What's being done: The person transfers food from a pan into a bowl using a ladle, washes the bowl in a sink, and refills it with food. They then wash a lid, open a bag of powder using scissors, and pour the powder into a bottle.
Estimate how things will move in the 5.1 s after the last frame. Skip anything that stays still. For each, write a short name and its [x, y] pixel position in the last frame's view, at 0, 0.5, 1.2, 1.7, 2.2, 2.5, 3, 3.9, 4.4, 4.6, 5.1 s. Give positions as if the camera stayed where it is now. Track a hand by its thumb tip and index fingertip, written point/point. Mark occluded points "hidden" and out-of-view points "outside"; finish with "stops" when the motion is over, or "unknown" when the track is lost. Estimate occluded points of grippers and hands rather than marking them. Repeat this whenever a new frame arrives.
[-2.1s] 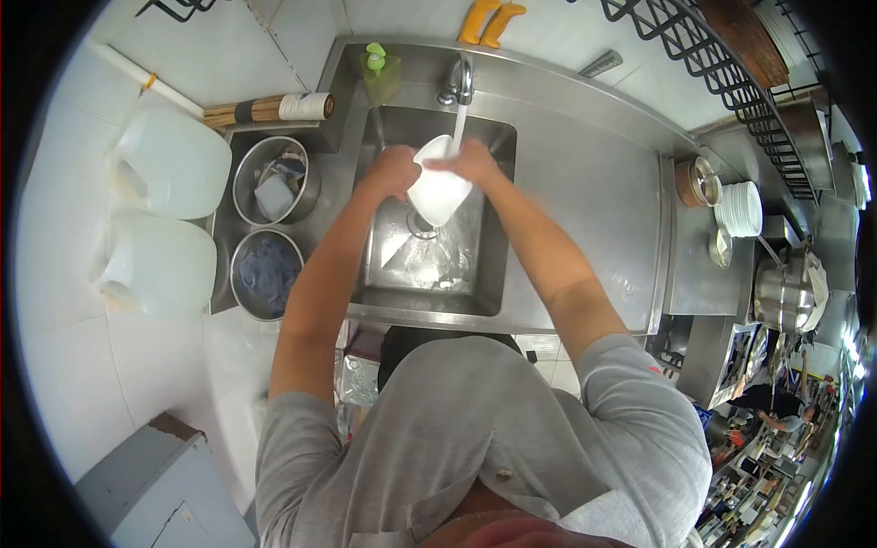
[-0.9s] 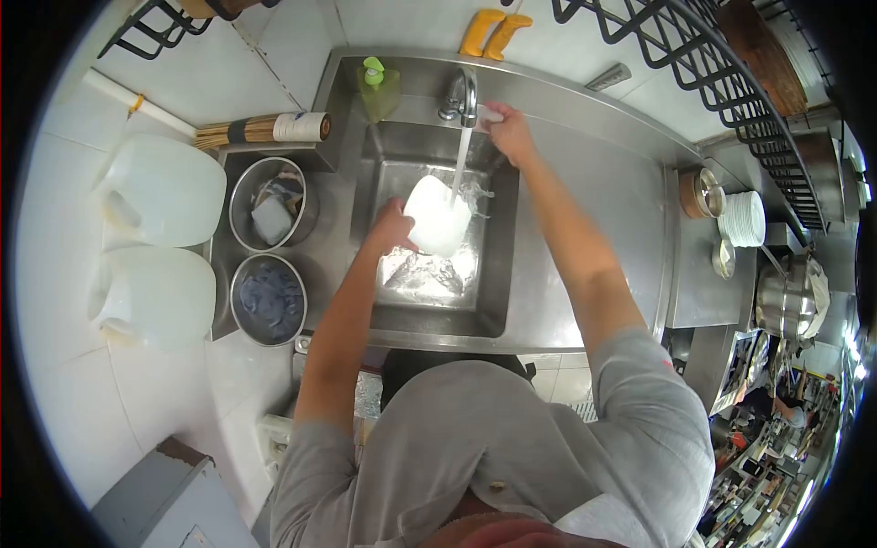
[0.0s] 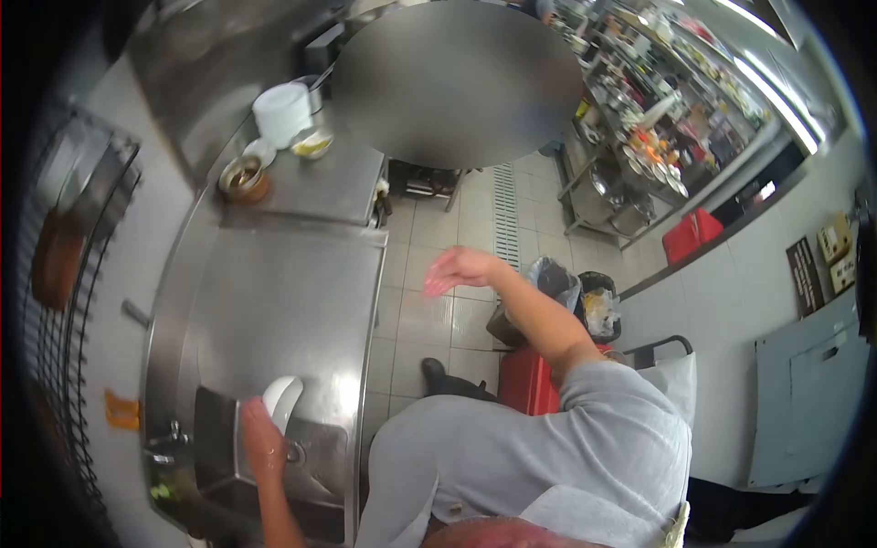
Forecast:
white square bowl: [279, 403] [458, 187] [564, 143] [581, 122] [558, 97] [554, 81] [531, 63] [513, 48] [511, 45] [510, 45] [497, 37]
left hand: [262, 412]/[259, 404] [438, 186]/[443, 172] [557, 128]/[561, 126] [570, 111]/[568, 112] [548, 91]/[545, 92] [545, 80]/[543, 80] [535, 66]/[535, 68] [524, 50]/[522, 52] [522, 47]/[519, 50] [521, 47]/[518, 50] [507, 41]/[505, 43]
right hand: [434, 274]/[426, 282] [572, 256]/[569, 259] [560, 152]/[556, 152] [588, 130]/[585, 129] [593, 158]/[590, 166] [589, 159]/[590, 162] [545, 47]/[543, 45] [515, 35]/[509, 30] [502, 33]/[498, 31] [510, 30]/[509, 32] [515, 24]/[512, 27]

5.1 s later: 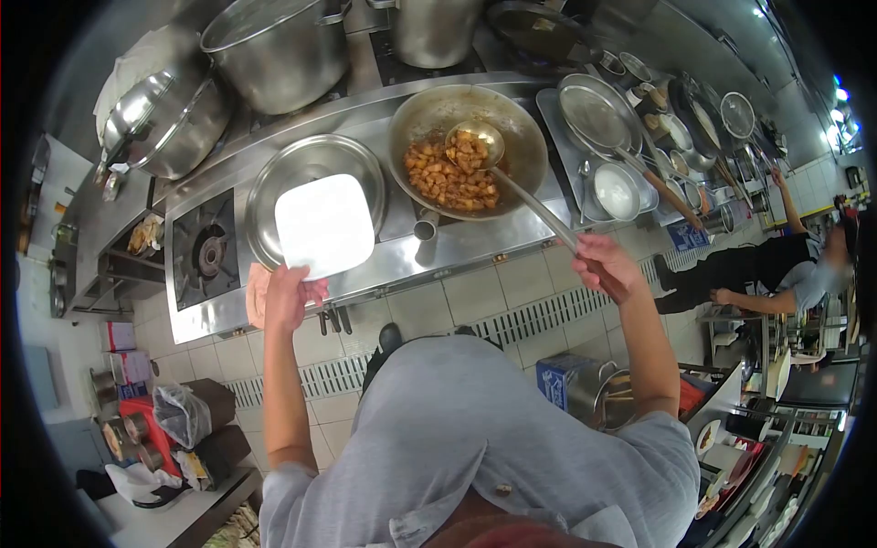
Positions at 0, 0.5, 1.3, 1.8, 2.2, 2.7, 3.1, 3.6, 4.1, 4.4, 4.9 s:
white square bowl: [325, 226] [420, 147] [445, 132] [404, 138] [380, 141] [394, 142] [430, 140] [438, 134] [408, 136] [399, 139] [427, 141]
long metal ladle with wooden handle: [534, 205] [570, 180] [545, 190] [559, 177] [530, 188] [550, 182] [550, 185] [551, 184] [547, 176] [531, 193] [560, 182]
left hand: [304, 268]/[315, 264] [396, 168]/[402, 174] [420, 156]/[429, 162] [378, 167]/[388, 172] [356, 172]/[365, 176] [371, 168]/[379, 172] [406, 161]/[412, 168] [415, 157]/[424, 164] [384, 163]/[392, 167] [377, 166]/[385, 170] [403, 164]/[411, 169]
right hand: [579, 246]/[564, 244] [625, 247]/[604, 236] [594, 297]/[600, 251] [589, 254]/[593, 222] [555, 239]/[553, 224] [592, 235]/[581, 228] [599, 264]/[591, 231] [607, 277]/[601, 238] [570, 233]/[575, 206] [557, 241]/[551, 225] [601, 261]/[593, 231]

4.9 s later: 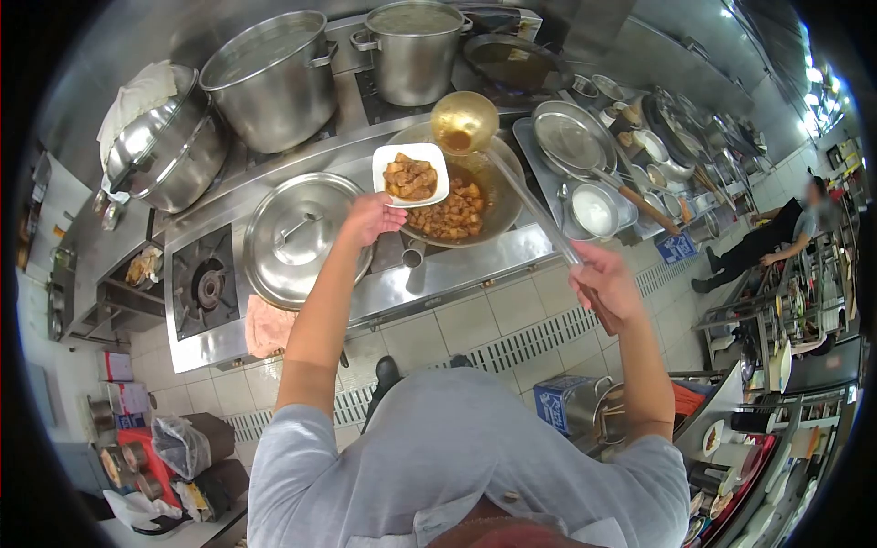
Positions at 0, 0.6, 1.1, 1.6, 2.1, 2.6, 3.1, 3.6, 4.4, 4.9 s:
white square bowl: [411, 175] [416, 170] [408, 182] [501, 297] [550, 535] outside outside outside hidden hidden
long metal ladle with wooden handle: [532, 203] [537, 206] [505, 214] [494, 220] [483, 225] stops
large round steel lid: [306, 240] [306, 240] [306, 240] [306, 240] [306, 240] [306, 240] [306, 240] [306, 240] [314, 241] [289, 302]
left hand: [390, 198]/[397, 202] [393, 195]/[400, 199] [370, 206]/[373, 211] [456, 290]/[459, 290] [538, 508]/[536, 507] outside [550, 524]/[539, 523] [471, 442]/[468, 433] [297, 227]/[295, 222] [283, 297]/[273, 296]
right hand: [574, 271]/[566, 245] [588, 273]/[572, 248] [537, 260]/[530, 250] [540, 386]/[545, 371] outside outside outside outside [558, 515]/[556, 515] [560, 487]/[558, 486]

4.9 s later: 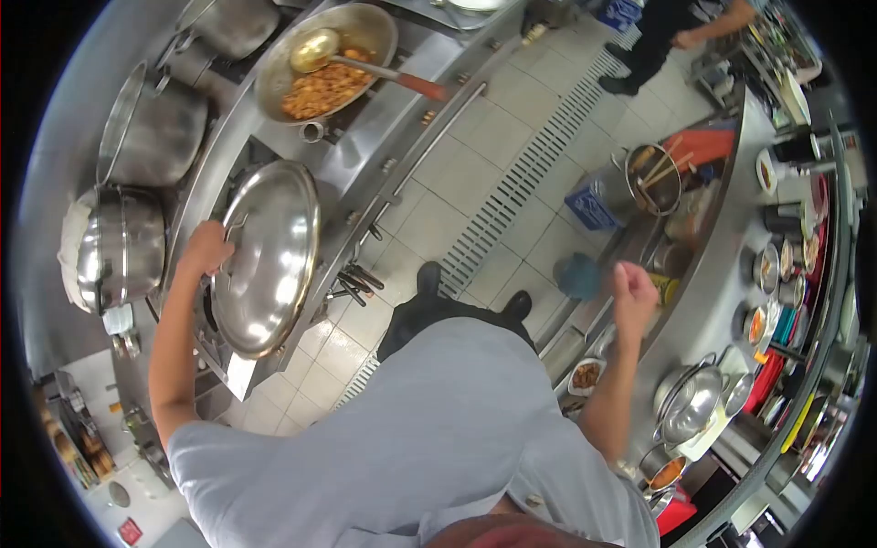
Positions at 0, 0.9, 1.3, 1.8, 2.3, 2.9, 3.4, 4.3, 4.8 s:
large round steel lid: [265, 259] [316, 353] [333, 495] [312, 527] [252, 523] [192, 502] [153, 464] [163, 428] [165, 433]
left hand: [228, 248]/[223, 254] [297, 377]/[299, 372] [318, 515]/[321, 508] [305, 536]/[307, 530] [249, 529]/[251, 525] [192, 506]/[193, 503] [154, 469]/[155, 465] [168, 431]/[168, 429] [168, 451]/[170, 450]
right hand: [619, 269]/[618, 269] [572, 257]/[570, 259] [456, 315]/[458, 311] [270, 448]/[271, 443] [190, 450]/[192, 447] [165, 450]/[167, 448] [143, 438]/[144, 436] [147, 450]/[149, 448] [147, 445]/[149, 443]

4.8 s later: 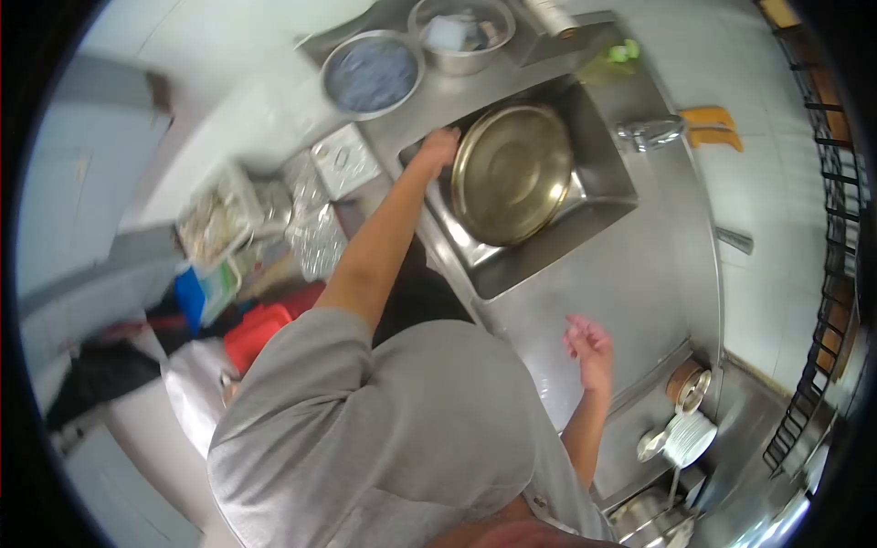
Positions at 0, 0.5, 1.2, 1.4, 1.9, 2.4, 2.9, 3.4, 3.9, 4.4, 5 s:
clear plastic bottle with red cap: hidden hidden [438, 207] [435, 211] [337, 299] [574, 425] [609, 322] hidden hidden hidden hidden
left hand: [456, 136]/[457, 146] [340, 315]/[343, 305] [357, 364]/[357, 359] [363, 361]/[361, 356] [348, 341]/[324, 310] [548, 400]/[581, 370] [595, 337]/[622, 298] [536, 527]/[536, 519] [489, 547]/[492, 542] outside outside
right hand: [570, 330]/[567, 320] [392, 333]/[395, 322] [446, 207]/[460, 192] [437, 211]/[445, 196] [348, 310]/[364, 296] [588, 476]/[609, 460] [492, 488]/[491, 488] [432, 537]/[432, 536] [385, 517]/[379, 512] [379, 486]/[381, 479] [324, 535]/[322, 530]

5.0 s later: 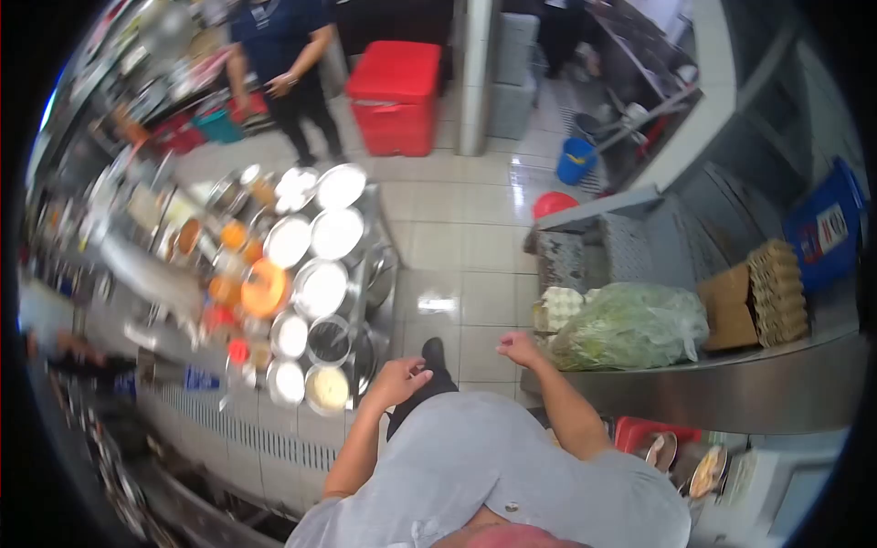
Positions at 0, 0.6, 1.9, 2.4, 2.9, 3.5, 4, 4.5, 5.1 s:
left hand: [430, 372]/[422, 361] [437, 157]/[428, 157] [503, 80]/[499, 84] [558, 45]/[555, 49] [566, 10]/[567, 16] [562, 23]/[561, 24] [538, 76]/[538, 80] [532, 62]/[533, 65] [551, 50]/[551, 53]
right hand: [499, 346]/[504, 345] [546, 327]/[550, 337] [582, 140]/[586, 147] [615, 98]/[619, 103] [591, 81]/[594, 84] [590, 50]/[592, 52] [590, 53]/[592, 56] [609, 30]/[609, 32] [622, 82]/[625, 85]

